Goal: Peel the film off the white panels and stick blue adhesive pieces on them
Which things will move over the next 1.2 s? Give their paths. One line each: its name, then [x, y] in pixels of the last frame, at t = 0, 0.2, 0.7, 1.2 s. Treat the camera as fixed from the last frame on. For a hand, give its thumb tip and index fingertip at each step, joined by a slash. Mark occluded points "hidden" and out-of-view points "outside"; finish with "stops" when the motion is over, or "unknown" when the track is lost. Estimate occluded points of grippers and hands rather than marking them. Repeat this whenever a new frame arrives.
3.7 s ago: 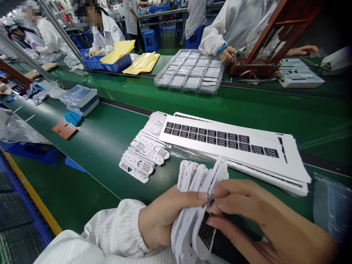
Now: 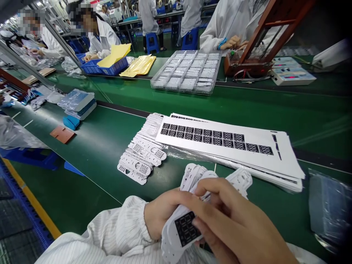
bunch of white panels: [190, 192] [184, 204] [174, 192] [185, 195]
white panel with round hole: [186, 229] [210, 195] [235, 188] [235, 188]
black display sticker: [188, 229] [201, 210] [222, 180] [222, 180]
left hand: [200, 199]/[212, 217] [194, 195]/[201, 206] [163, 186]/[182, 184] [170, 197]/[199, 185]
right hand: [201, 215]/[185, 207] [206, 218]/[196, 218] [240, 135]/[245, 129] [240, 136]/[252, 124]

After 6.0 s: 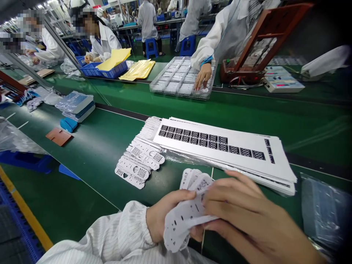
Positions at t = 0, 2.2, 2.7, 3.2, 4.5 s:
bunch of white panels: [186, 205] hidden hidden hidden [177, 195]
white panel with round hole: hidden [197, 229] [197, 228] [203, 215] [214, 216]
black display sticker: hidden [198, 234] [196, 229] [188, 212] [204, 205]
right hand: [209, 217]/[202, 219] [208, 212]/[216, 202] [206, 214]/[217, 212] [201, 202]/[205, 199] [213, 136]/[219, 128]

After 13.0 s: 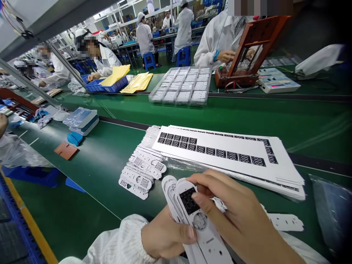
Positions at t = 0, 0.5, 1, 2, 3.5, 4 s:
bunch of white panels: [175, 204] [175, 208] [169, 207] [178, 252] hidden hidden
sheet of black stickers: [221, 153] [221, 153] [212, 150] [212, 156] stops
white panel with round hole: [202, 224] [215, 228] [215, 228] hidden hidden hidden
white panel with round hole: hidden hidden hidden [168, 224] [162, 220] [167, 226]
black display sticker: [190, 200] [204, 214] [204, 214] hidden hidden hidden
black display sticker: hidden hidden hidden [172, 231] [164, 220] [170, 224]
left hand: [201, 235]/[213, 196] [171, 184]/[184, 183] [167, 189]/[184, 187] [199, 212]/[197, 222] unknown
right hand: [195, 188]/[186, 187] [196, 152]/[196, 150] [190, 141]/[193, 136] [175, 219]/[164, 206] [171, 210]/[165, 207] [164, 220]/[160, 225]

